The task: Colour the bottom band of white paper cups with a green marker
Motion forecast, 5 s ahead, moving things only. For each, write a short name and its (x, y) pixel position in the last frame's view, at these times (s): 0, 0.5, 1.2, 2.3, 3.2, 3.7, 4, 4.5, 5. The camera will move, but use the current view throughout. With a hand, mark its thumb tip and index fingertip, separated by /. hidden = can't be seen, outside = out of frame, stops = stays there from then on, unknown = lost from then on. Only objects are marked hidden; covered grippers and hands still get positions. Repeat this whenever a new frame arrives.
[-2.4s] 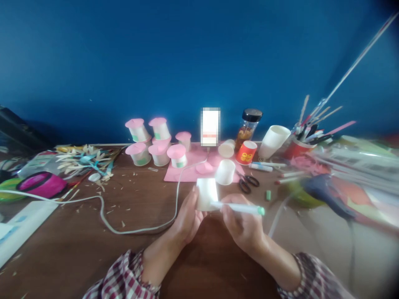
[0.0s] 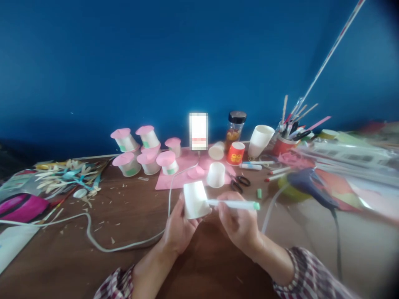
green marker with white barrel: (234, 204) (233, 204) (231, 205) (233, 215) (233, 214) (232, 210) (232, 208) stops

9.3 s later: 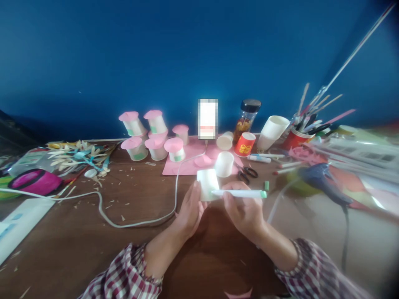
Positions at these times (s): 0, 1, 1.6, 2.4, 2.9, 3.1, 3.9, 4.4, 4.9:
right hand: (226, 193)/(224, 193) (225, 194)/(223, 194) (225, 194)/(223, 193) (225, 193)/(223, 192) (225, 194)/(223, 195) (225, 196)/(224, 197) (225, 195)/(223, 195) (224, 196)/(223, 196) (232, 187)/(228, 186)

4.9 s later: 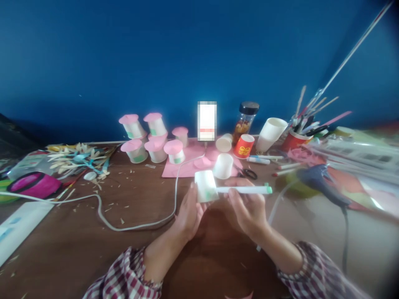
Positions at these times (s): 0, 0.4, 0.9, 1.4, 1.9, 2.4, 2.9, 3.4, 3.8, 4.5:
green marker with white barrel: (244, 190) (239, 197) (238, 196) (239, 196) (238, 196) (240, 193) stops
left hand: (194, 181)/(209, 179) (196, 183)/(211, 182) (197, 184)/(210, 181) (197, 184)/(209, 182) (196, 184)/(209, 185) (195, 182)/(210, 183) (194, 182)/(210, 183) (195, 182)/(210, 184) (197, 185)/(208, 188) (195, 182)/(210, 182)
right hand: (231, 189)/(227, 188) (223, 197)/(223, 193) (222, 196)/(223, 194) (223, 195)/(223, 194) (224, 195)/(223, 195) (225, 192)/(225, 192) stops

